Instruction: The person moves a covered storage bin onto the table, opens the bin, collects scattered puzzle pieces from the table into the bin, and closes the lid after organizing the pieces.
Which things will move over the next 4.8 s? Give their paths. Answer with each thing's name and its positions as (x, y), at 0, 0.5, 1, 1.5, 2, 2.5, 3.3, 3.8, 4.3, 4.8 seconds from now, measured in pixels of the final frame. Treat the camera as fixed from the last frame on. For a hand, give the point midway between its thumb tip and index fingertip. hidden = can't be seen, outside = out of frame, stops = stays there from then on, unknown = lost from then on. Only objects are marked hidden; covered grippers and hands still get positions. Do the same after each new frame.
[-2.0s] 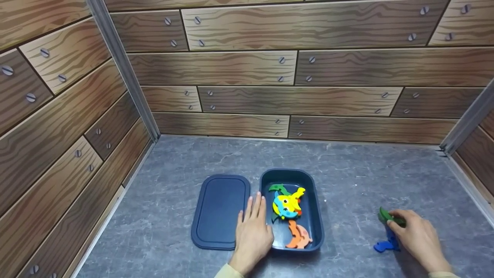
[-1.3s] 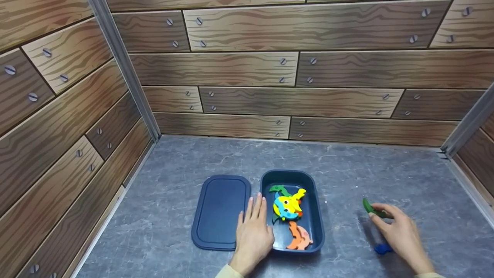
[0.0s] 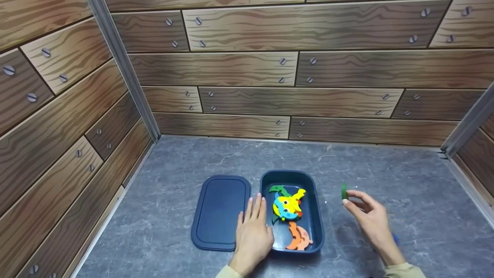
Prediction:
dark green puzzle piece: (344, 193) (329, 189) (313, 188) (299, 194) (288, 197) (287, 201) stops
right hand: (348, 197) (335, 194) (319, 193) (306, 197) (297, 201) (293, 199) (313, 199) (336, 203) (356, 214) (370, 223)

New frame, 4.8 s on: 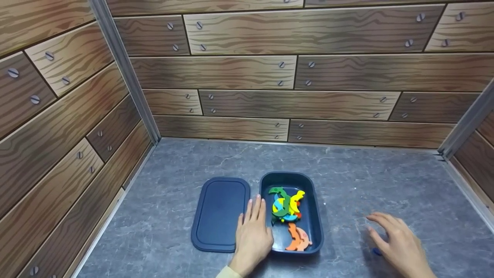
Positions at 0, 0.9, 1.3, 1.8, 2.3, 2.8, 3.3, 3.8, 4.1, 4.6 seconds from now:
blue puzzle piece: (377, 251) (383, 249) (378, 247) (371, 242) (354, 232) (342, 221) (335, 214) (338, 209) (336, 203) (327, 196)
right hand: (368, 224) (378, 249) (378, 249) (370, 247) (357, 236) (345, 224) (339, 217) (343, 205) (340, 200) (332, 193)

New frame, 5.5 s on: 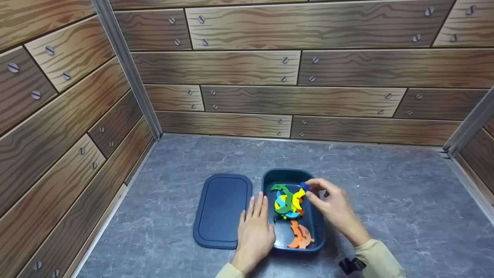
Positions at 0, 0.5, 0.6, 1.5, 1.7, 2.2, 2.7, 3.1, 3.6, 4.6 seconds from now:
blue puzzle piece: (306, 188) (296, 192) (294, 194) (304, 206) stops
left hand: (275, 211) (276, 211) (275, 211) (275, 211) (275, 210) (264, 206) (244, 207) (227, 207) (213, 216) (210, 219)
right hand: (310, 191) (300, 196) (298, 197) (294, 199) (287, 205) (266, 214) (245, 219) (235, 222) (240, 225) (245, 236)

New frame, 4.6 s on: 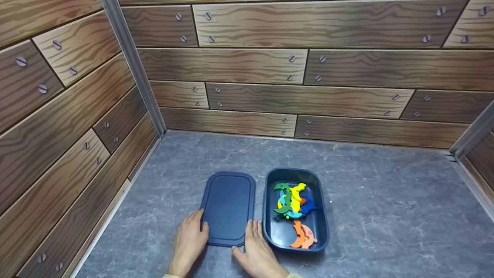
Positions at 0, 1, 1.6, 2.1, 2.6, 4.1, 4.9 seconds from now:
blue storage bin lid: (228, 208) (223, 209) (219, 214) (216, 212) (216, 205) (253, 200) (279, 200)
left hand: (213, 217) (207, 215) (199, 220) (195, 219) (194, 212) (230, 209) (255, 208)
right hand: (248, 234) (247, 229) (249, 229) (248, 227) (248, 221) (288, 212) (315, 212)

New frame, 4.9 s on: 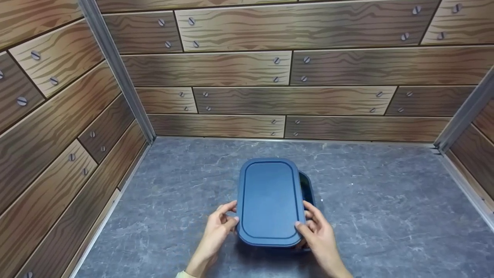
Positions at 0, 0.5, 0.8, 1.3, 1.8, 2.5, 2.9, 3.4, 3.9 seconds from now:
blue storage bin lid: (270, 202) (282, 203) (284, 204) (285, 206) stops
left hand: (246, 211) (258, 212) (260, 213) (262, 216) (264, 216) (264, 219) (270, 215) (286, 217) (286, 207)
right hand: (306, 212) (318, 213) (319, 211) (319, 213) (321, 216) (321, 218) (314, 213) (294, 213) (294, 203)

